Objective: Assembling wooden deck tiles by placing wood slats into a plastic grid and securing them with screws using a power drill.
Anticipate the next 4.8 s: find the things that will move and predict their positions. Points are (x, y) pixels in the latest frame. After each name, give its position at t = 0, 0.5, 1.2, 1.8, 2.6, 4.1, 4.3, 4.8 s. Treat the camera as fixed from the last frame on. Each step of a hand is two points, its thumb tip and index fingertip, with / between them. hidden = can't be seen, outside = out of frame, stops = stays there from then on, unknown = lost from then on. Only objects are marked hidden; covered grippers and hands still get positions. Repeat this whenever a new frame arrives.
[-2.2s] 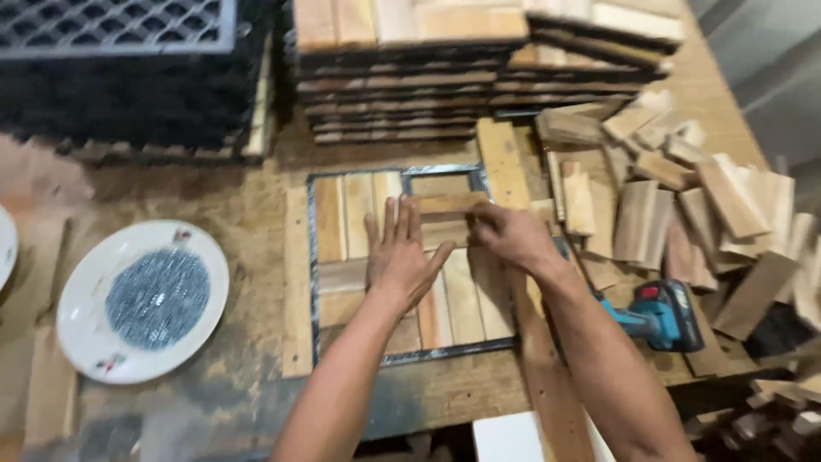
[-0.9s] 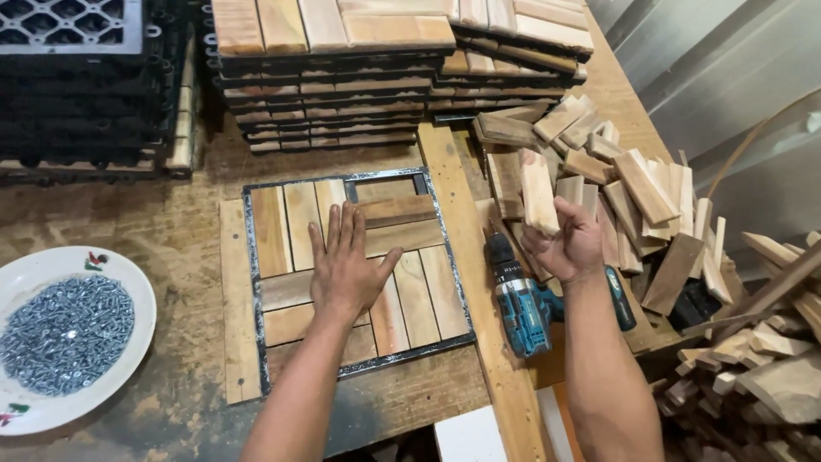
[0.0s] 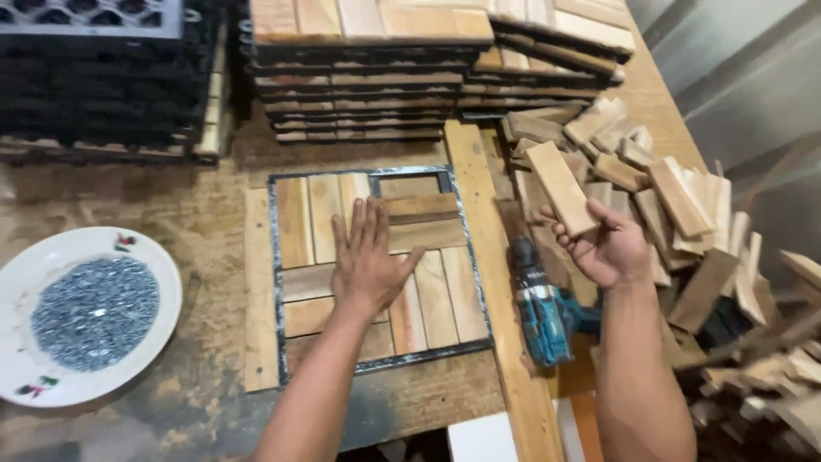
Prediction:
pale wooden slat: (561, 187) (411, 182) (403, 183) (410, 183) (410, 183) (410, 183) (410, 183) hidden
left hand: (428, 248)/(383, 206) (423, 242)/(383, 201) (425, 227)/(385, 183) (422, 223)/(390, 184) (393, 320)/(330, 261) (384, 230)/(338, 192) (388, 232)/(368, 192) (189, 93)/(180, 85)
right hand: (591, 202)/(559, 201) (459, 202)/(422, 177) (418, 215)/(411, 183) (449, 188)/(464, 154) (395, 304)/(411, 254) (381, 203)/(397, 176) (378, 210)/(398, 178) (243, 87)/(253, 71)

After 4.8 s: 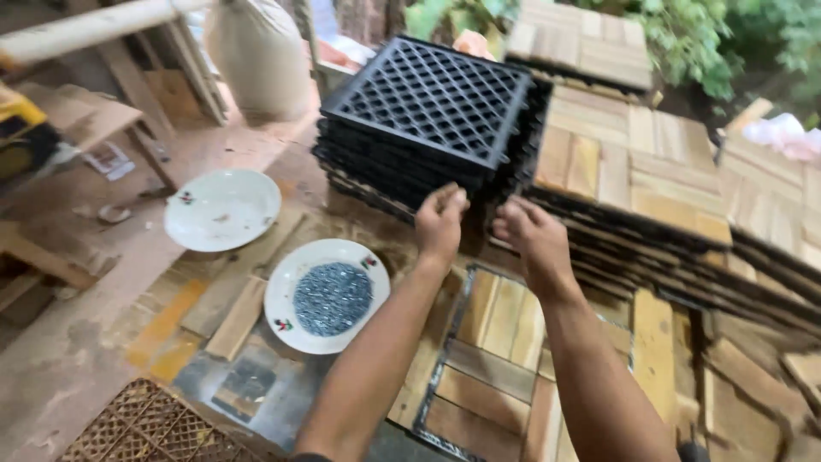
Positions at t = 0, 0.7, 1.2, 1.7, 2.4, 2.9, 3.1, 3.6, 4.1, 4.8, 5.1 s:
black plastic grid: (430, 99) (554, 94) (553, 391) (583, 383) (551, 402) (542, 392) (534, 399) (537, 386) (530, 383) (534, 385) (544, 382)
left hand: (464, 195)/(457, 187) (386, 150)/(398, 151) (426, 348)/(464, 321) (441, 382)/(446, 357) (465, 283)/(445, 252) (481, 334)/(462, 295) (456, 358)/(444, 321) (466, 343)/(459, 310) (460, 347)/(450, 315) (514, 381)/(486, 325) (521, 379)/(490, 321)
right hand: (507, 206)/(512, 198) (566, 254)/(578, 235) (642, 414)/(709, 396) (686, 433)/(713, 389) outside outside outside outside outside outside outside/(618, 433)

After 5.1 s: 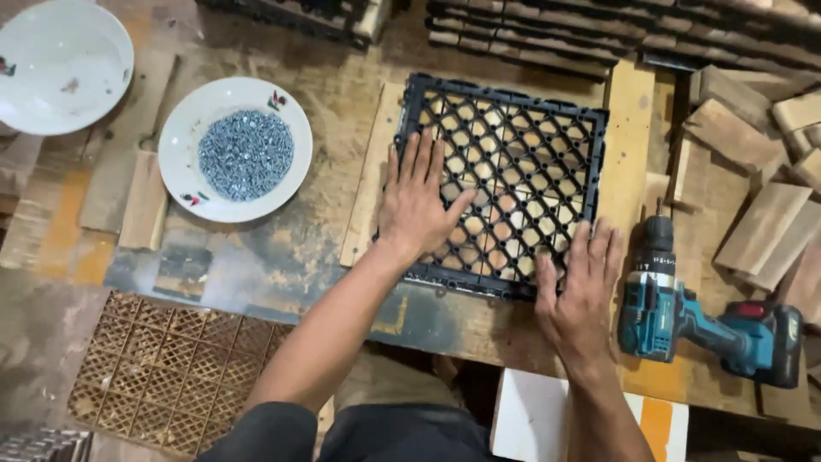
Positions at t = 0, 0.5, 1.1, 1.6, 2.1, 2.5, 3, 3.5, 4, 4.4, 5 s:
left hand: (481, 193)/(442, 139) (479, 195)/(439, 145) (412, 124)/(388, 112) (408, 122)/(389, 121) (454, 96)/(445, 76) (466, 100)/(445, 84) (466, 99)/(448, 84) (493, 103)/(446, 76) (496, 98)/(448, 76) (497, 129)/(457, 82) (471, 206)/(449, 136)
right hand: (539, 260)/(583, 222) (465, 231)/(491, 186) (452, 162)/(471, 126) (439, 132)/(453, 92) (466, 145)/(483, 97) (529, 198)/(566, 161) (518, 202)/(561, 167) (537, 141)/(590, 112) (530, 151)/(574, 122) (527, 185)/(565, 153) (503, 200)/(540, 149)

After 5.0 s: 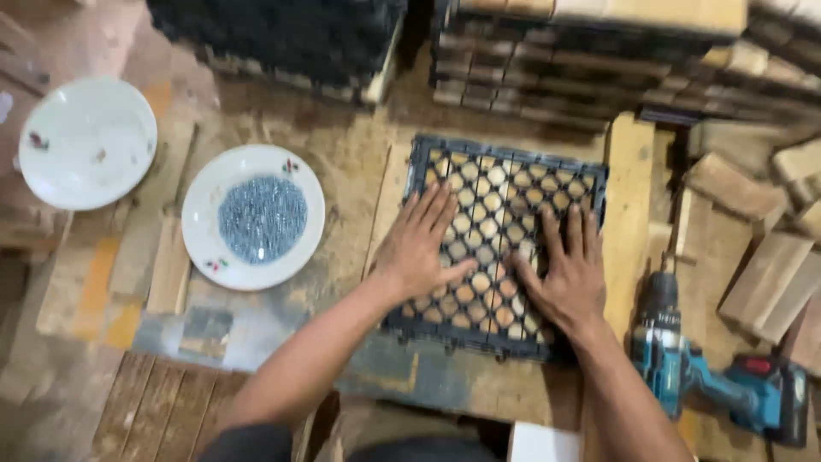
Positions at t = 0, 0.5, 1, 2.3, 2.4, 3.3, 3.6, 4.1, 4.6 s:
teal cordless drill: (690, 370) (690, 370) (690, 370) (704, 359) (707, 354) (584, 341) (590, 341) (601, 333) (635, 235)
handful of small screws: hidden hidden hidden (245, 230) (255, 221) (452, 259) (457, 263) (458, 259) hidden
left hand: (479, 267)/(456, 197) (479, 271)/(455, 201) (417, 251)/(398, 209) (250, 209)/(246, 211) (258, 203)/(260, 197) (451, 222)/(461, 234) (456, 225)/(466, 241) (460, 222)/(475, 236) (521, 204)/(497, 200)
right hand: (510, 259)/(545, 208) (517, 219)/(552, 182) (588, 284)/(608, 243) (679, 388)/(725, 320) (678, 381)/(726, 313) (592, 320)/(592, 290) (592, 331)/(598, 300) (592, 337)/(607, 305) (587, 261)/(605, 237)

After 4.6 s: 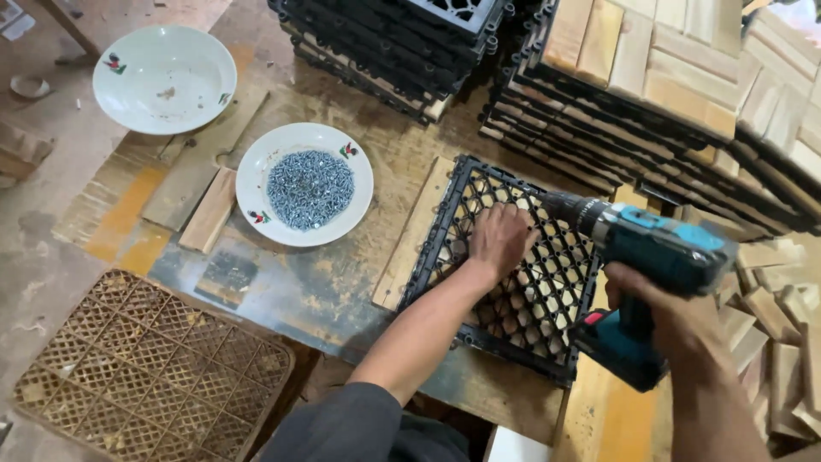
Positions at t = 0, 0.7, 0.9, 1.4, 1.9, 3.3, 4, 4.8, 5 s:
teal cordless drill: (648, 259) (559, 148) (547, 137) (532, 127) (626, 208) (644, 238) (587, 146) (574, 140) (598, 172)
left hand: (539, 230)/(517, 223) (535, 231)/(511, 226) (534, 228)/(508, 226) (539, 231)/(509, 235) (478, 195)/(491, 191) (514, 204)/(509, 237) (537, 232)/(519, 224) (543, 252)/(514, 226) (528, 221)/(516, 209)
right hand: (610, 270)/(622, 257) (527, 167)/(542, 175) (526, 165)/(534, 156) (512, 160)/(523, 153) (560, 210)/(602, 228) (601, 242)/(615, 241) (556, 174)/(568, 159) (547, 178)/(549, 156) (560, 192)/(574, 164)

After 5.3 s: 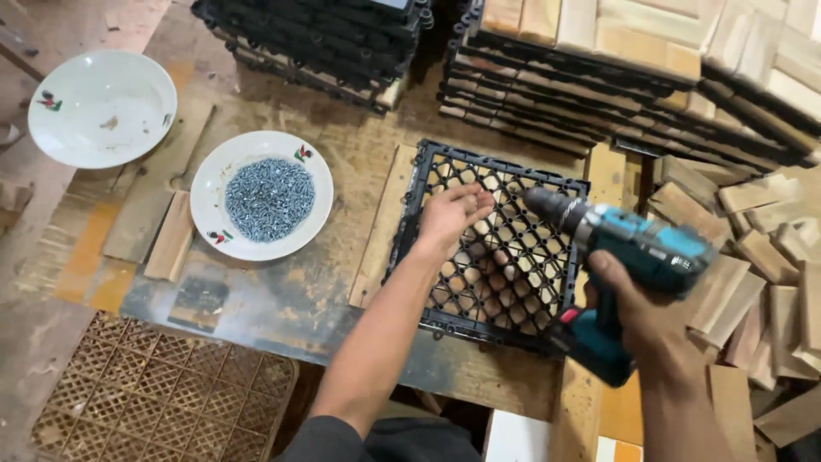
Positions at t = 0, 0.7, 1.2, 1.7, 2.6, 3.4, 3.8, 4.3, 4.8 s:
teal cordless drill: (631, 254) (630, 287) (639, 280) (600, 143) (574, 129) (560, 130) (571, 127) (571, 127) (549, 119)
handful of small screws: (472, 209) (484, 233) (487, 244) hidden hidden hidden hidden hidden hidden
left hand: (475, 204)/(481, 190) (494, 197)/(502, 215) (512, 218)/(511, 236) (523, 230)/(493, 222) stops
right hand: (593, 253)/(601, 245) (589, 286)/(591, 303) (599, 297)/(609, 270) (561, 169)/(591, 185) (532, 146)/(565, 173) (527, 144)/(552, 163) (527, 146)/(556, 166) (532, 147)/(554, 162) (519, 153)/(547, 138)

